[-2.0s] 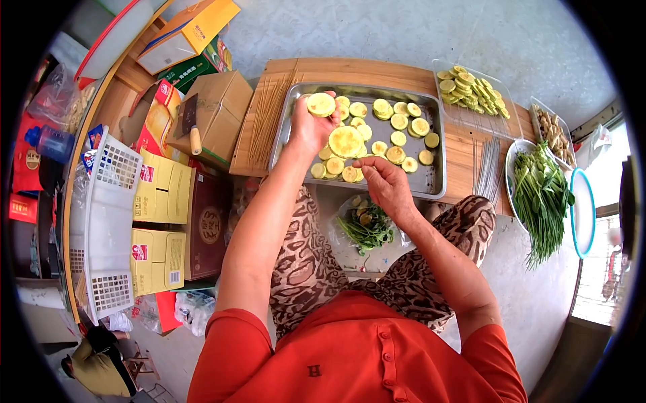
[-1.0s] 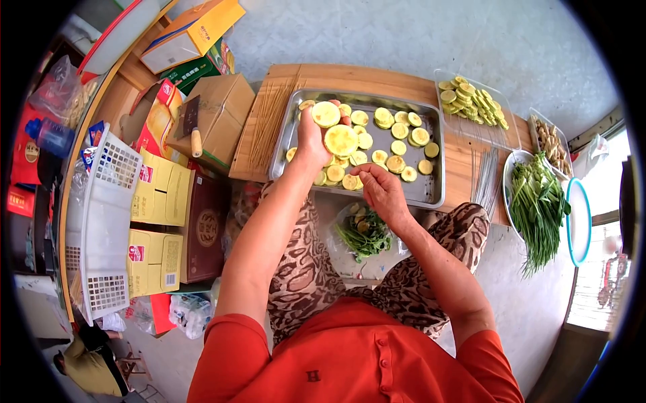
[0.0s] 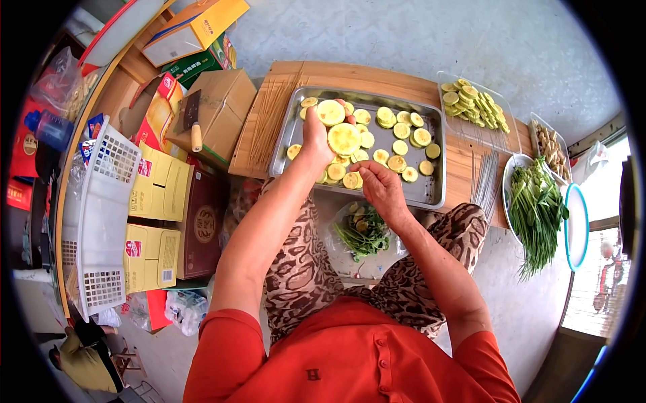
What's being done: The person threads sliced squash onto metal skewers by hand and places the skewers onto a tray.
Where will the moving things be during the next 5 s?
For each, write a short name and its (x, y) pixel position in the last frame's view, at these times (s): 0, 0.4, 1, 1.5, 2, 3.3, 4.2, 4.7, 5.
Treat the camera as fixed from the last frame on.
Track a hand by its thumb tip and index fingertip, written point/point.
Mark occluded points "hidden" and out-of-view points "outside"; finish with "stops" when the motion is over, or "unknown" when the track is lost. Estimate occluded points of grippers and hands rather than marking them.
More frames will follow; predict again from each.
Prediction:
metal skewer with large squash slice: (344, 139) (345, 140) (345, 141) (340, 138) (331, 126) (488, 111) hidden hidden hidden
round squash slice: (330, 113) (331, 114) (332, 114) (326, 111) (310, 106) hidden hidden hidden hidden
thin metal skewer: hidden hidden hidden hidden hidden hidden (490, 182) (499, 183) (498, 152)
left hand: (323, 106)/(341, 105) (324, 106)/(343, 105) (325, 106)/(345, 106) (307, 100)/(338, 99) (285, 103)/(309, 96) (315, 96)/(329, 98) (328, 103)/(336, 106) (324, 106)/(331, 107) (322, 107)/(329, 109)
right hand: (361, 171)/(353, 174) (360, 168)/(353, 171) (359, 164)/(350, 167) (357, 174)/(351, 171) (375, 172)/(367, 172) (506, 130)/(504, 128) (489, 197)/(488, 196) (498, 201)/(495, 205) (520, 162)/(517, 161)

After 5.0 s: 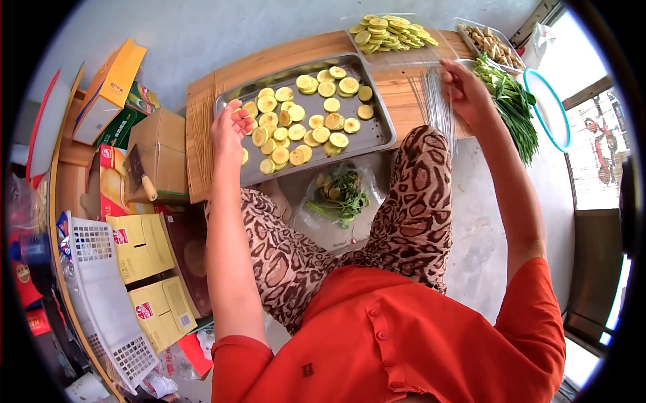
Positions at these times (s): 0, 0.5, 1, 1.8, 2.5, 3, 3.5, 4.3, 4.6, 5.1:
thin metal skewer: (419, 63) (318, 86) (325, 84) (288, 106) (275, 112) (274, 112) (274, 113) (281, 110) (282, 109) (288, 99)
large round squash slice: hidden hidden hidden (257, 92) (245, 92) (244, 92) (245, 93) (258, 92) (261, 91) (282, 91)
left hand: (230, 107)/(239, 105) (280, 131)/(279, 131) (309, 134)/(310, 126) (247, 89)/(266, 87) (233, 94)/(252, 86) (232, 95)/(251, 86) (232, 96)/(250, 86) (245, 94)/(264, 84) (248, 92)/(267, 83) (266, 93)/(289, 84)
right hand: (448, 63)/(444, 63) (339, 89)/(337, 93) (345, 86)/(341, 91) (324, 116)/(318, 122) (312, 128)/(308, 132) (311, 130)/(306, 134) (308, 129)/(303, 132) (308, 124)/(303, 129) (308, 124)/(302, 128) (305, 110)/(300, 114)

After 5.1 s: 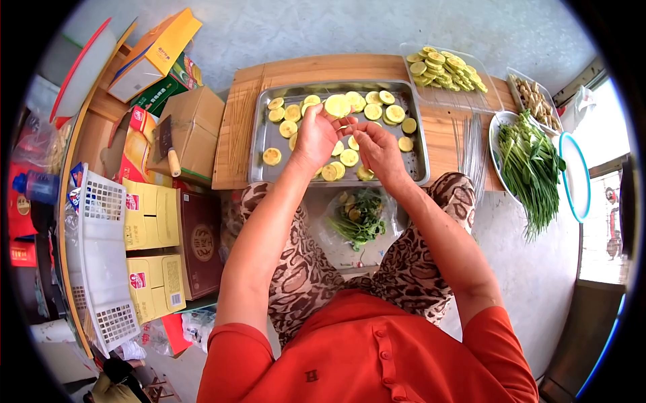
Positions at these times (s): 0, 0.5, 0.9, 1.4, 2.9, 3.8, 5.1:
thin metal skewer: (341, 117) (368, 104) (384, 99) (384, 102) (377, 107) (340, 129) (343, 126)
large round squash slice: (337, 107) (366, 95) (383, 91) (383, 95) (376, 101) (340, 128) (343, 125)
small round squash slice: hidden (377, 168) (379, 169) hidden (350, 103) (310, 96) (321, 100)
left hand: (320, 104)/(344, 102) (343, 131)/(345, 128) (372, 168)/(373, 155) (366, 152)/(366, 144) (333, 100)/(342, 97) (296, 96)/(314, 91) (309, 99)/(325, 93)
right hand: (355, 132)/(349, 135) (382, 122)/(373, 125) (398, 122)/(388, 123) (398, 124)/(389, 126) (395, 131)/(386, 134) (366, 150)/(359, 154) (367, 149)/(359, 153)

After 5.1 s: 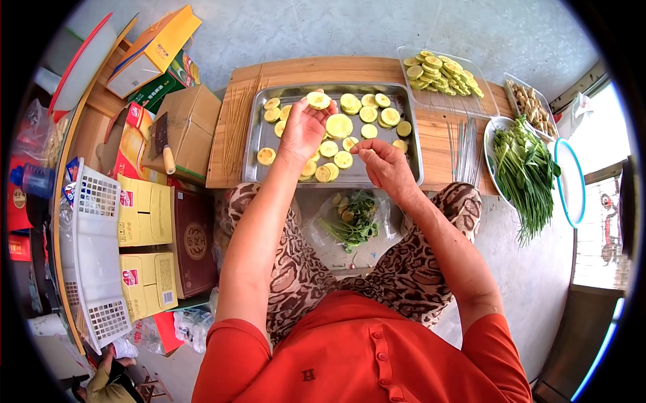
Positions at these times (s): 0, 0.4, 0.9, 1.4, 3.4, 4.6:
thin metal skewer: (339, 127) (340, 126) (335, 124) (329, 126) (311, 134) (316, 134)
large round squash slice: (339, 126) (340, 124) (334, 122) (329, 125) (309, 128) (308, 123)
small round squash slice: (318, 100) (324, 102) (321, 101) (308, 96) (300, 111) (299, 105)
left hand: (306, 99)/(322, 94) (313, 100)/(327, 96) (306, 98)/(325, 95) (293, 93)/(311, 89) (289, 109)/(305, 101) (279, 100)/(303, 94)
right hand: (362, 150)/(355, 154) (361, 148)/(353, 153) (355, 147)/(346, 150) (352, 149)/(344, 153) (330, 155)/(327, 157) (351, 175)/(347, 172)

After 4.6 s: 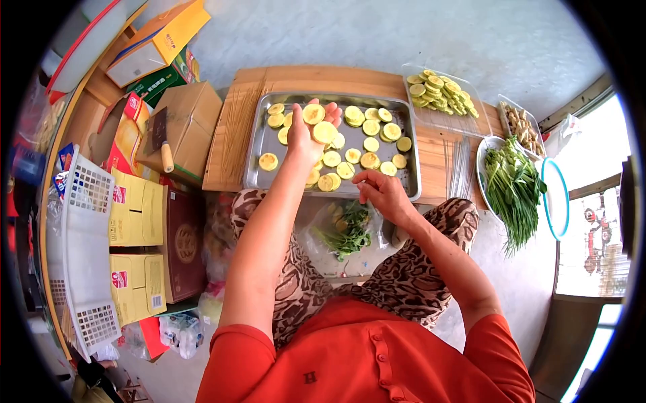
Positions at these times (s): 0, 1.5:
thin metal skewer: (331, 144) (452, 94)
large round squash slice: (324, 132) (451, 81)
small round squash slice: (313, 114) (449, 73)
left hand: (294, 106)/(318, 103) (346, 116)/(353, 117)
right hand: (362, 186)/(358, 182) (458, 106)/(454, 107)

